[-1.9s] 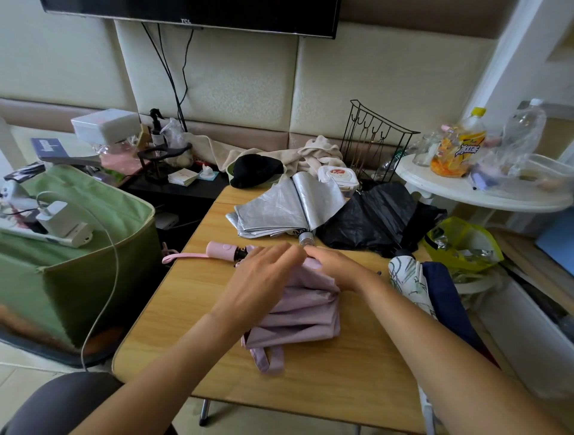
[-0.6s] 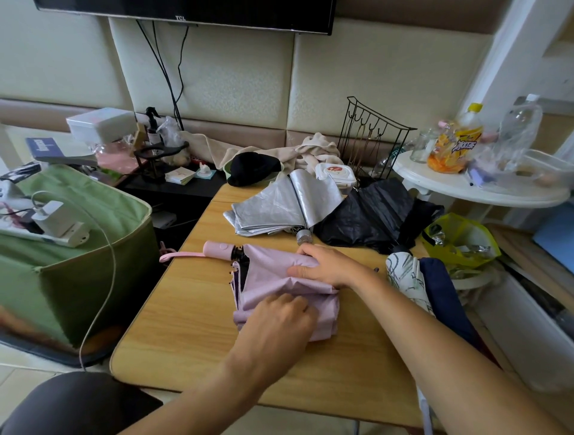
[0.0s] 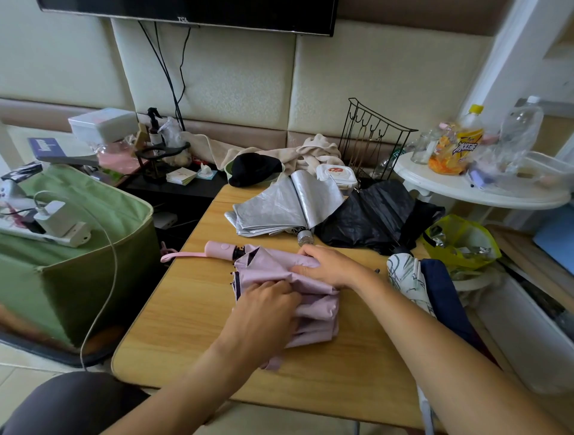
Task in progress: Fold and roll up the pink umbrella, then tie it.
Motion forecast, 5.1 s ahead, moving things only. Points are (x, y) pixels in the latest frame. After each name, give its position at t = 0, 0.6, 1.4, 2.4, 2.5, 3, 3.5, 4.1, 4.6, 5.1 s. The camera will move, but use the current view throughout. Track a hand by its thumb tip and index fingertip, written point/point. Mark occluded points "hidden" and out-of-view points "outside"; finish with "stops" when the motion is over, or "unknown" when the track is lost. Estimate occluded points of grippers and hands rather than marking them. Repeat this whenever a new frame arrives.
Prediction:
pink folding umbrella: (276, 274) (275, 278) (291, 299) (281, 282) (281, 278) (281, 272) (283, 279) (280, 283) stops
left hand: (291, 317)/(291, 317) (321, 331)/(321, 316) (286, 262)/(290, 263) (273, 277)/(275, 253) (273, 270)/(275, 245) (266, 263)/(277, 240) (270, 254)/(276, 253) (268, 278)/(276, 259) (251, 276)/(267, 265) (262, 279)/(268, 271)
right hand: (290, 270)/(300, 264) (292, 271)/(299, 264) (289, 275)/(299, 260) (301, 280)/(307, 266) (301, 274)/(306, 257) (310, 266)/(310, 255) (304, 273)/(302, 263) (300, 284)/(301, 268) (302, 283)/(302, 265) (302, 289)/(303, 270)

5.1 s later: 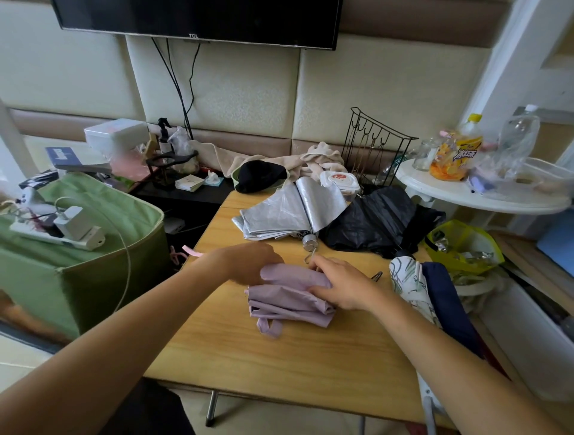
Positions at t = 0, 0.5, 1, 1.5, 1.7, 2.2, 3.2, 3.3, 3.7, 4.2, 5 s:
pink folding umbrella: (285, 287) (284, 295) (289, 296) (287, 295) (292, 280) (289, 289) (269, 278) (270, 279) (297, 275) (275, 274) (283, 283)
left hand: (269, 281)/(275, 273) (274, 287)/(274, 273) (285, 307)/(282, 280) (289, 303)/(290, 285) (294, 287)/(289, 274) (294, 310)/(292, 280) (294, 267)/(291, 265) (297, 269)/(289, 268) (299, 294)/(285, 267) (282, 290)/(258, 274) (297, 296)/(275, 271)
right hand: (307, 290)/(309, 273) (298, 289)/(310, 282) (293, 306)/(306, 282) (295, 312)/(299, 290) (297, 292)/(302, 271) (297, 310)/(298, 275) (295, 283)/(305, 297) (297, 283)/(303, 296) (312, 273)/(316, 275) (298, 265)/(292, 266) (301, 256)/(297, 256)

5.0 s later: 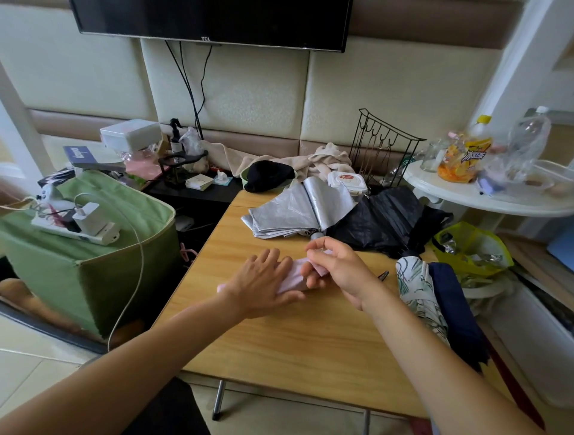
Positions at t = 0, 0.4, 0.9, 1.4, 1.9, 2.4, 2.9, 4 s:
pink folding umbrella: (291, 279) (293, 281) (297, 279) (297, 284) (296, 287) (298, 289) (294, 292) (303, 305)
left hand: (304, 292)/(283, 268) (297, 287)/(286, 270) (291, 285)/(287, 269) (295, 277)/(295, 268) (293, 283)/(295, 270) (295, 289)/(293, 270) (301, 274)/(287, 275) (316, 288)/(289, 295)
right hand: (308, 253)/(304, 253) (301, 253)/(296, 254) (302, 255)/(300, 260) (298, 274)/(301, 271) (293, 268)/(296, 269) (292, 277)/(304, 271) (299, 269)/(306, 273) (324, 289)/(319, 247)

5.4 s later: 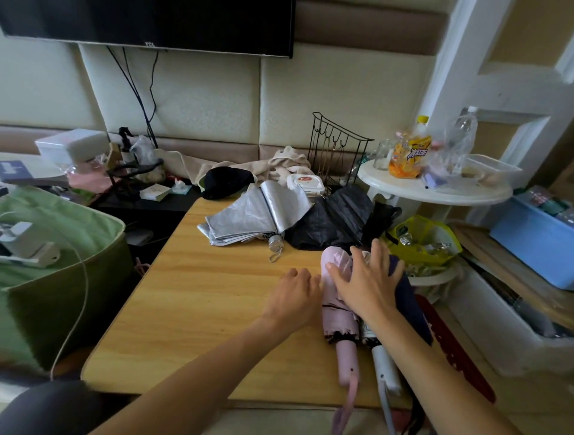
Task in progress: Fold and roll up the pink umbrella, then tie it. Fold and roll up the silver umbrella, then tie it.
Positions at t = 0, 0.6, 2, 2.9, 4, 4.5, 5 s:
pink folding umbrella: (339, 309) (318, 267) stops
silver folding umbrella: (258, 213) (253, 212) (252, 267) (247, 268) (235, 261) (247, 253) (248, 255)
left hand: (312, 275)/(307, 284) (238, 266)/(235, 257) (206, 252)/(215, 254) (218, 270)/(216, 275) (214, 269)/(230, 267) (212, 255)/(209, 270) (234, 255)/(230, 267)
right hand: (331, 265)/(352, 251) (253, 237)/(281, 217) (249, 248)/(258, 256) (285, 227)/(286, 235) (252, 273)/(246, 271) (262, 259)/(275, 261) (262, 253)/(278, 240)

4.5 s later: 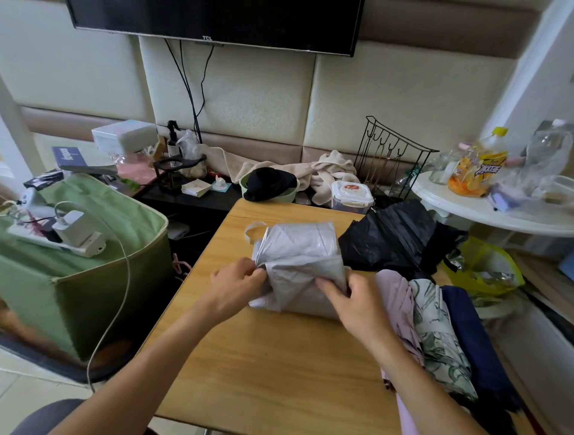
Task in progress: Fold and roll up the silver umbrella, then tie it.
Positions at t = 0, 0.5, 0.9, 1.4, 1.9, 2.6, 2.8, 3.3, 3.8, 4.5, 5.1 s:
silver folding umbrella: (298, 271) (301, 274) (300, 277) (293, 276) (290, 285) (296, 301) (296, 298) (296, 298) (286, 305) (285, 292) (296, 296)
left hand: (261, 269)/(254, 283) (288, 274)/(280, 285) (285, 269)/(281, 282) (273, 264)/(277, 276) (272, 328)/(274, 329) (260, 330)/(246, 348) (270, 371)/(240, 374) (260, 362)/(240, 375) (264, 358)/(235, 366) (236, 328)/(222, 342) (246, 337)/(232, 345)
right hand: (314, 279)/(325, 282) (316, 273)/(333, 259) (316, 272)/(329, 243) (311, 278)/(319, 278) (278, 341)/(289, 320) (255, 382)/(268, 386) (280, 337)/(276, 340) (259, 357)/(254, 326) (274, 316)/(283, 273) (284, 267)/(282, 268) (270, 376)/(275, 370)

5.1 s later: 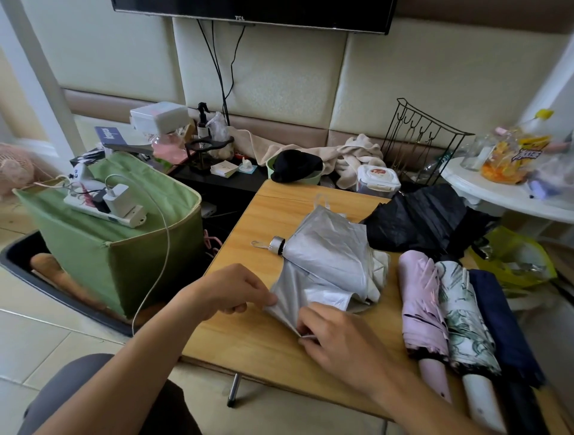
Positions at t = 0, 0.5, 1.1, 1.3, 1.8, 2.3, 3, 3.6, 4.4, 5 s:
silver folding umbrella: (325, 267) (324, 269) (320, 267) (320, 268) (324, 266) (325, 263) (325, 264) (325, 243) (315, 246) (314, 244)
left hand: (277, 302)/(264, 308) (268, 314)/(253, 320) (260, 300)/(253, 311) (276, 316)/(256, 319) (273, 311)/(257, 316) (274, 306)/(266, 299) (255, 308)/(268, 314) (294, 265)/(299, 266) (301, 238)/(302, 242) (295, 249)/(298, 236)
right hand: (300, 337)/(305, 331) (288, 344)/(300, 347) (332, 293)/(321, 290) (329, 298)/(325, 291) (280, 355)/(301, 334) (303, 316)/(312, 311) (305, 331)/(316, 332) (298, 253)/(309, 249) (301, 227)/(303, 236) (303, 257)/(312, 249)

